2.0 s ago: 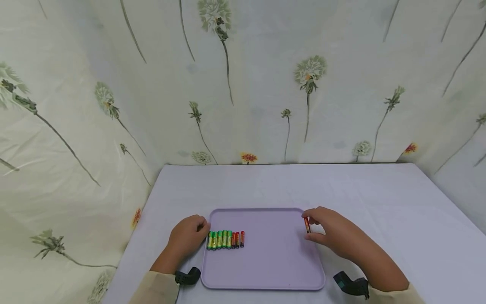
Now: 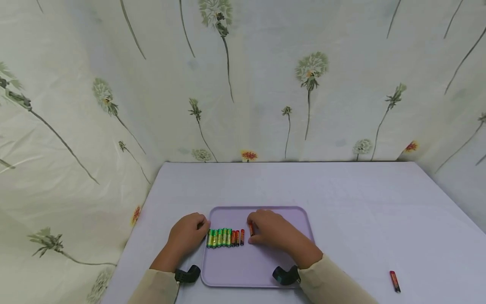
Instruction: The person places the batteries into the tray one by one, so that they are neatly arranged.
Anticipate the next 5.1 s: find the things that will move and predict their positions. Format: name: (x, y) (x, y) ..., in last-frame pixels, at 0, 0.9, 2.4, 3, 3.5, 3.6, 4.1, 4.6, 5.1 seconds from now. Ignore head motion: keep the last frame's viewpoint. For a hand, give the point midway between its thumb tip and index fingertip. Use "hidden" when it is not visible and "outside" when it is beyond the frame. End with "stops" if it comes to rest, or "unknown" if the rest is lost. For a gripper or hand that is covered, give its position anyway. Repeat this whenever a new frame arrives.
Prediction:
red and black battery: (251, 229) (245, 232) stops
right hand: (259, 232) (252, 233) (256, 231) (283, 226) (328, 225) (335, 229) (359, 250) (375, 264) (383, 270)

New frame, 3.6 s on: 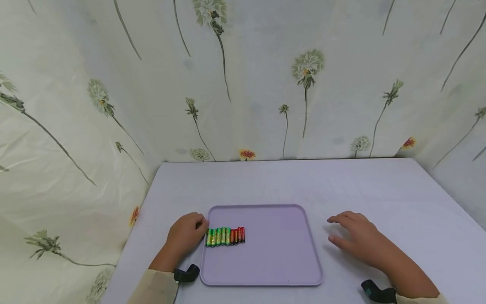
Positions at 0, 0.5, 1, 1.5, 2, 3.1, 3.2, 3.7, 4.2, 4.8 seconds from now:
red and black battery: (393, 276) (393, 276) (393, 276) (393, 276) (397, 278) (380, 258) (376, 256) (348, 241) (321, 226) (297, 220)
right hand: (333, 227) (356, 247) (372, 261) (380, 266) (392, 275) (378, 258) (373, 254) (347, 239) (322, 226) (301, 221)

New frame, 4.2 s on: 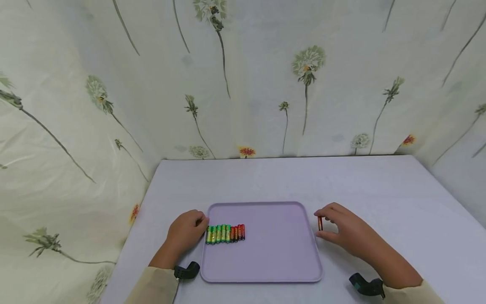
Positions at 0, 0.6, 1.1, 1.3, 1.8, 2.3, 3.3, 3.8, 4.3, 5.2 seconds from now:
red and black battery: (320, 224) (297, 217) (277, 220) (271, 222) (266, 225) (258, 223) (250, 222) (249, 224) (249, 228) (246, 227)
right hand: (322, 223) (300, 218) (281, 221) (276, 222) (271, 230) (264, 226) (256, 224) (256, 227) (256, 231) (252, 229)

